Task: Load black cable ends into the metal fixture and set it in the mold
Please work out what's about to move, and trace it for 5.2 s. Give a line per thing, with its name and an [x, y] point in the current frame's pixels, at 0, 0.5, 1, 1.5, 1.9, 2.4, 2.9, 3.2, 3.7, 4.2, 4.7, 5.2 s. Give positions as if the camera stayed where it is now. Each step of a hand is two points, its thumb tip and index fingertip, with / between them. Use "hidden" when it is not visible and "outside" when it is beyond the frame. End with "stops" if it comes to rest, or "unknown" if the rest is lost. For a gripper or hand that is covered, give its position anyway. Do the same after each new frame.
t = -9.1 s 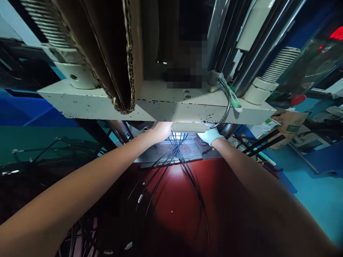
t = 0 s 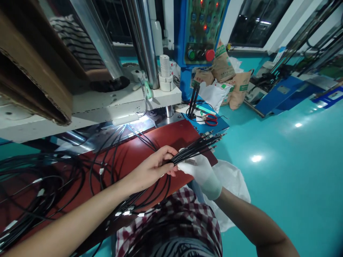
long metal fixture bar: hidden hidden hidden hidden hidden [123, 139] [70, 176] [129, 154] [138, 152] [139, 154] [137, 142] [127, 141]
large bundle of black cables: [147, 184] [152, 180] [151, 186] [137, 199] [82, 231] stops
small bunch of black cables with metal ends: hidden hidden [179, 148] [176, 146] [162, 164] [156, 164] [152, 164] [155, 167] [155, 165] [154, 167] [162, 161] [159, 162]
left hand: [177, 164]/[178, 157] [177, 167]/[178, 156] [178, 158]/[173, 162] [172, 155]/[168, 160] [129, 175]/[137, 172] [117, 141]/[120, 142] [52, 188]/[59, 200] [134, 142]/[133, 159] [142, 138]/[143, 154] [141, 140]/[144, 155] [140, 140]/[138, 151] [131, 134]/[131, 147]
right hand: [177, 164]/[177, 163] [212, 148]/[216, 139] [197, 152]/[194, 152] [186, 144]/[184, 139] [156, 136]/[155, 136] [140, 152]/[138, 158] [134, 163]/[134, 176] [134, 172]/[135, 178] [137, 171]/[139, 177] [137, 172]/[140, 179] [165, 129]/[162, 134] [145, 152]/[146, 159]

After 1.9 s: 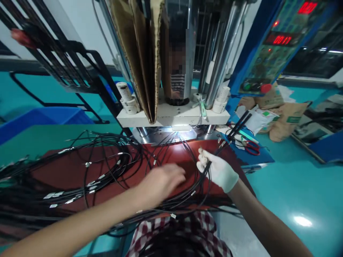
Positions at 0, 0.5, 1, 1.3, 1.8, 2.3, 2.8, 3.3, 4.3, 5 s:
long metal fixture bar: hidden [172, 142] [146, 159] [183, 157] [187, 158] [187, 159] [188, 149] [183, 146] [190, 148] [185, 149]
left hand: [180, 174]/[181, 174] [169, 142]/[169, 144] [139, 163]/[136, 173] [189, 148]/[184, 162] [193, 147]/[189, 160] [192, 148]/[190, 162] [192, 148]/[186, 156] [189, 142]/[184, 151] [192, 153]/[186, 159] [189, 144]/[186, 153]
right hand: [204, 149]/[203, 148] [190, 158]/[184, 162] [186, 166]/[182, 177] [183, 173]/[182, 179] [183, 173]/[184, 179] [183, 174]/[186, 181] [214, 145]/[208, 148] [194, 160]/[193, 166] [185, 168]/[187, 174] [192, 158]/[192, 164]

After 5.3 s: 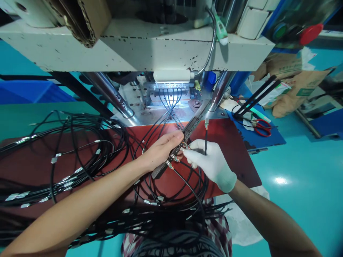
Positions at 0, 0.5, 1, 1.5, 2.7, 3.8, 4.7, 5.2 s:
long metal fixture bar: [180, 141] [183, 136] [179, 140] [180, 143] [178, 145] [181, 152] [175, 151] [173, 148]
small bunch of black cables with metal ends: [197, 175] [192, 177] [193, 174] [193, 177] [190, 179] [188, 185] [185, 187] [184, 185]
left hand: [185, 134]/[182, 146] [188, 137]/[181, 147] [185, 135]/[180, 147] [185, 139]/[183, 148] [183, 142]/[181, 150] [187, 154]/[177, 160] [183, 153]/[182, 149] [183, 147]/[181, 148]
right hand: [183, 150]/[188, 157] [181, 153]/[187, 162] [201, 144]/[198, 148] [184, 153]/[192, 164] [190, 148]/[189, 161] [221, 163]/[215, 158] [212, 201]/[209, 196] [230, 207]/[223, 201]

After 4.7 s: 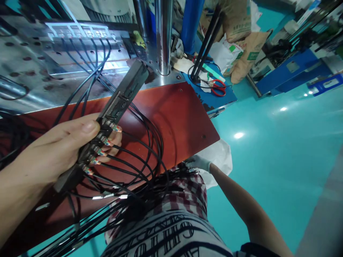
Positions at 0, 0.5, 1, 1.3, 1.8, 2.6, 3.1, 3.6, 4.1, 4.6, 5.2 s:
long metal fixture bar: [105, 125] [97, 122] [95, 117] [94, 114] [96, 114] [104, 121] [100, 122] [100, 123] [102, 124] [106, 124] [106, 128]
small bunch of black cables with metal ends: [137, 164] [132, 162] [122, 162] [117, 162] [113, 160] [119, 161] [118, 160] [114, 161] [118, 162] [121, 161] [123, 162]
pair of black cables with metal ends: hidden [192, 165] [213, 178] [159, 139] [141, 139] [146, 144] [149, 144] [147, 143] [147, 142] [148, 142] [149, 151]
left hand: [110, 123]/[126, 123] [107, 115]/[122, 122] unknown
right hand: [186, 166]/[184, 163] [199, 165]/[194, 162] [202, 177]/[200, 172] [154, 112]/[149, 106] [119, 106]/[124, 116] [130, 115]/[137, 121] [152, 120]/[150, 120] [138, 111]/[148, 124] [139, 111]/[148, 123] [137, 111]/[147, 123] [142, 119]/[143, 122]

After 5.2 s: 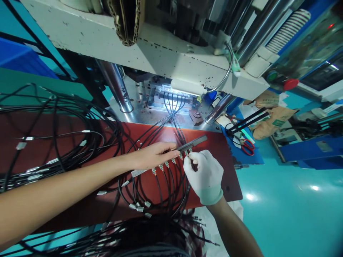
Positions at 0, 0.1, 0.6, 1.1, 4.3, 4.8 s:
long metal fixture bar: [170, 156] [170, 155] [177, 156] [187, 157] [186, 151] [196, 145]
set of black cables with white labels: [163, 126] [163, 126] [163, 127] [135, 136] [89, 145] [89, 145]
small bunch of black cables with metal ends: [170, 187] [170, 187] [176, 185] [182, 186] [178, 181] [182, 178]
pair of black cables with metal ends: [188, 186] [188, 185] [195, 184] [199, 185] [195, 180] [200, 177]
left hand: [182, 153]/[171, 158] [182, 153]/[171, 158] [186, 145]/[184, 150] [139, 128]/[151, 131] [181, 157]/[178, 151] [188, 147]/[190, 147]
right hand: [190, 156]/[189, 158] [191, 156]/[190, 159] [204, 153]/[202, 147] [210, 157]/[208, 152] unknown

